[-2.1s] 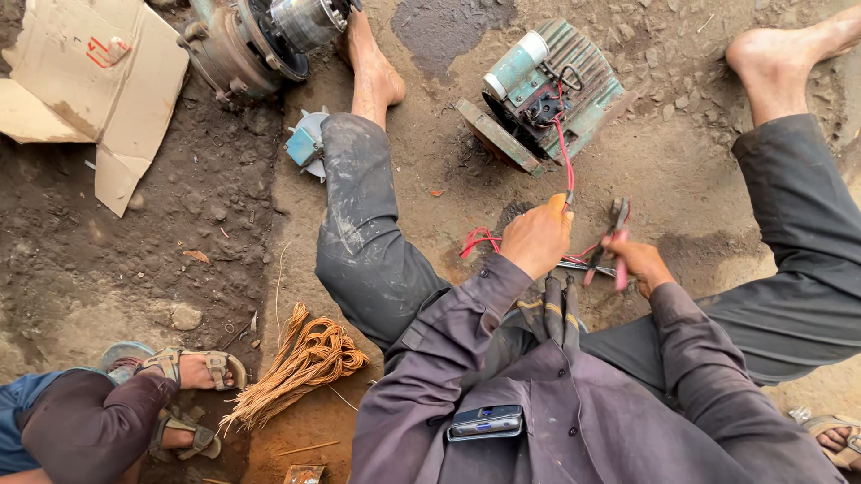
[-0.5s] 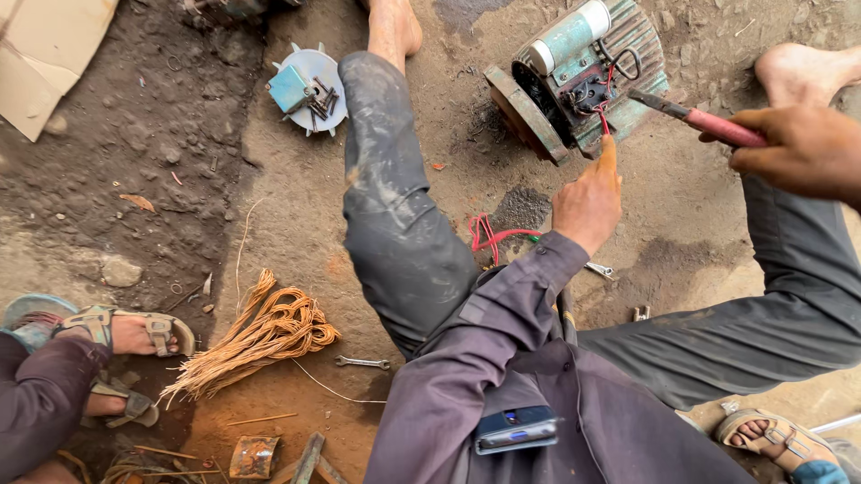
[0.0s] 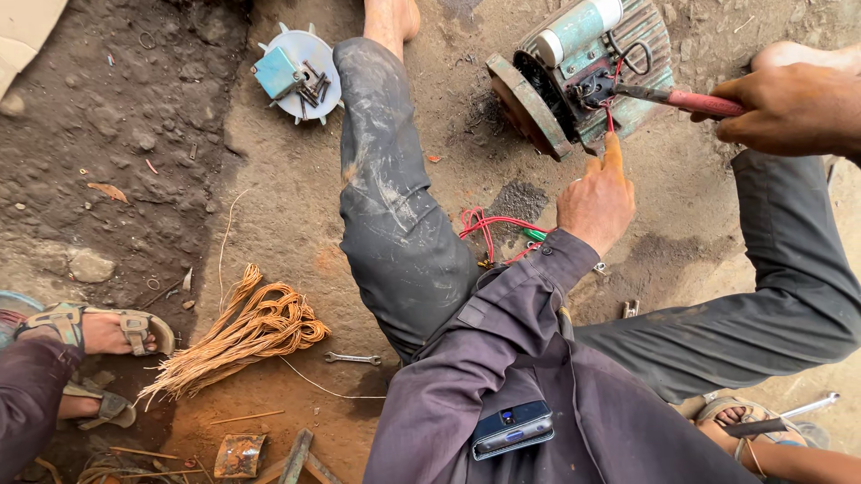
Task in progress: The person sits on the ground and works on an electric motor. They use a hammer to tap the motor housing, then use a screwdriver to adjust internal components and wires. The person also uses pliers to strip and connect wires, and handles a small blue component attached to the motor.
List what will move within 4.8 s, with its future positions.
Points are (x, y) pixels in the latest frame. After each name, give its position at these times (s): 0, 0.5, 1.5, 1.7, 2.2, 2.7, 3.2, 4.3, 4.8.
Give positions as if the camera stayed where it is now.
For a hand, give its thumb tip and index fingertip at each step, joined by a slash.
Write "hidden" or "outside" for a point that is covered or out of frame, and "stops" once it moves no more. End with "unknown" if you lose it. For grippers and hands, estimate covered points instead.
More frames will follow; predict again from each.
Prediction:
red-handled pliers: (675, 98) (630, 92) (664, 80) (660, 80) (659, 88) (692, 64) (690, 96) (652, 82) (736, 78)
left hand: (627, 180)/(605, 132) (635, 178)/(609, 133) (642, 178)/(611, 131) (640, 177)/(612, 131) (639, 176)/(611, 130) (639, 173)/(611, 131) (630, 176)/(611, 128) (635, 168)/(625, 124) (629, 167)/(626, 127)
right hand: (728, 128)/(717, 112) (669, 114)/(663, 105) (709, 93)/(729, 86) (702, 95)/(721, 90) (696, 103)/(700, 83) (753, 82)/(728, 47) (739, 131)/(727, 107) (692, 87)/(698, 45) (771, 127)/(766, 105)

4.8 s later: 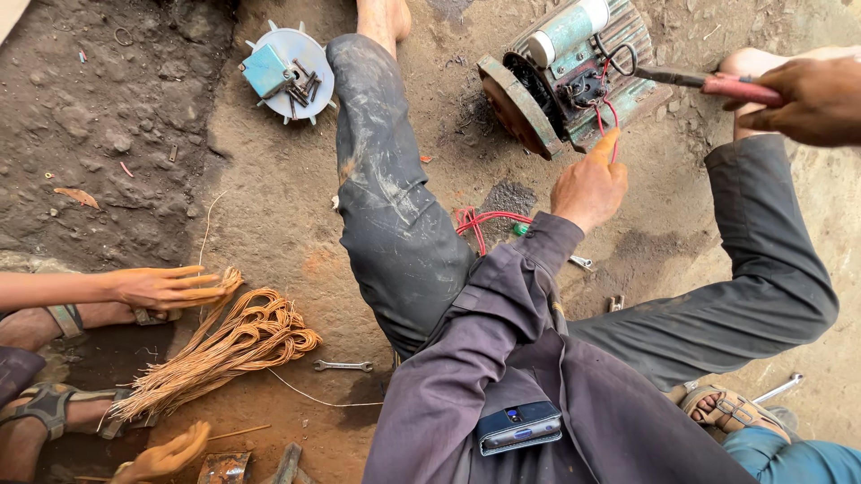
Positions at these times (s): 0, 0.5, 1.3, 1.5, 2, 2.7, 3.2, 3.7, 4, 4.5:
red-handled pliers: (706, 83) (678, 108) (643, 105) (637, 106) (633, 108) (639, 91) (649, 115) (652, 110) (631, 105) (674, 118)
left hand: (614, 166)/(609, 128) (598, 168)/(599, 135) (608, 184)/(601, 140) (611, 183)/(601, 140) (616, 185)/(604, 141) (618, 184)/(609, 140) (618, 184)/(607, 142) (621, 184)/(611, 142) (624, 183)/(617, 141) (632, 188)/(628, 140)
right hand: (739, 128)/(734, 108) (710, 147)/(702, 133) (697, 134)/(682, 111) (684, 136)/(678, 113) (651, 136)/(693, 119) (673, 105)/(660, 56) (695, 150)/(675, 136) (686, 122)/(660, 130) (672, 115)/(663, 99) (736, 144)/(699, 139)

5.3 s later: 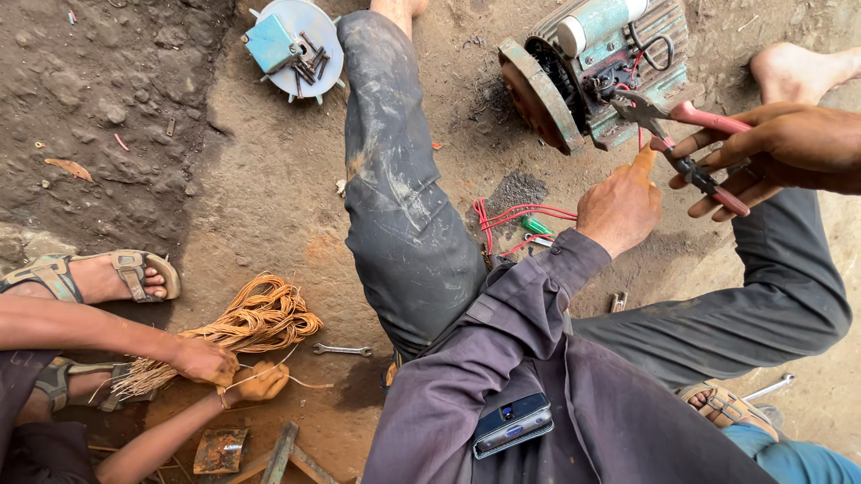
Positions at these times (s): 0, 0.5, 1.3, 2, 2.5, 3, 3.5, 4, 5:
red-handled pliers: (677, 138) (673, 121) (682, 142) (681, 143) (668, 142) (662, 129) (670, 147) (691, 117) (686, 105)
red electrical wire: (535, 208) (537, 209) (536, 209) (536, 208) (535, 210) (536, 206) (577, 190) stops
left hand: (651, 189)/(646, 141) (650, 190)/(646, 139) (648, 188)/(644, 142) (650, 193)/(644, 147) (639, 189)/(633, 157) (625, 171)/(621, 170) (645, 185)/(651, 131) (651, 138)/(664, 93) (646, 117)/(644, 84)
right hand: (707, 157)/(677, 148) (705, 138)/(694, 131) (747, 166)/(703, 143) (725, 175)/(685, 150) (714, 165)/(670, 144) (692, 123)/(668, 131) (667, 169)/(668, 165) (779, 133)/(802, 75) (791, 78)/(697, 52)

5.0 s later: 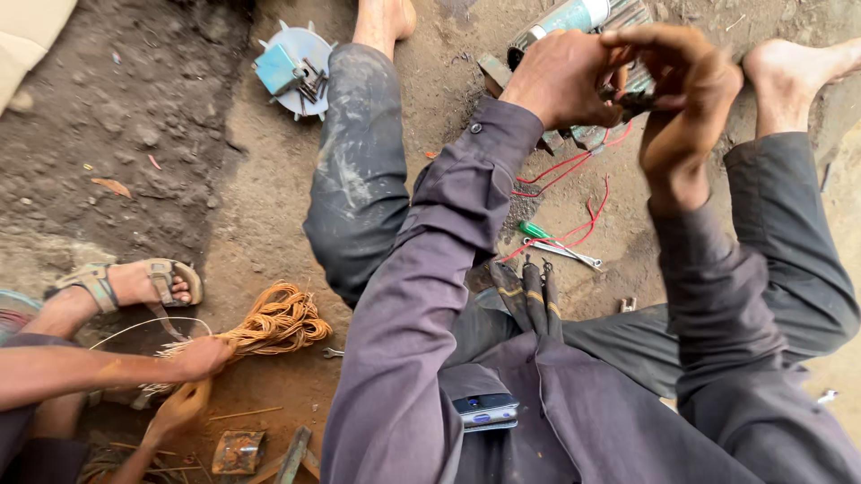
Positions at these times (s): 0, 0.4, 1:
red-handled pliers: (646, 101) (660, 62) hidden
left hand: (619, 116)/(615, 86) (660, 99)/(659, 54) (652, 82)/(669, 14)
right hand: (713, 66)/(643, 51) outside/(660, 53) outside

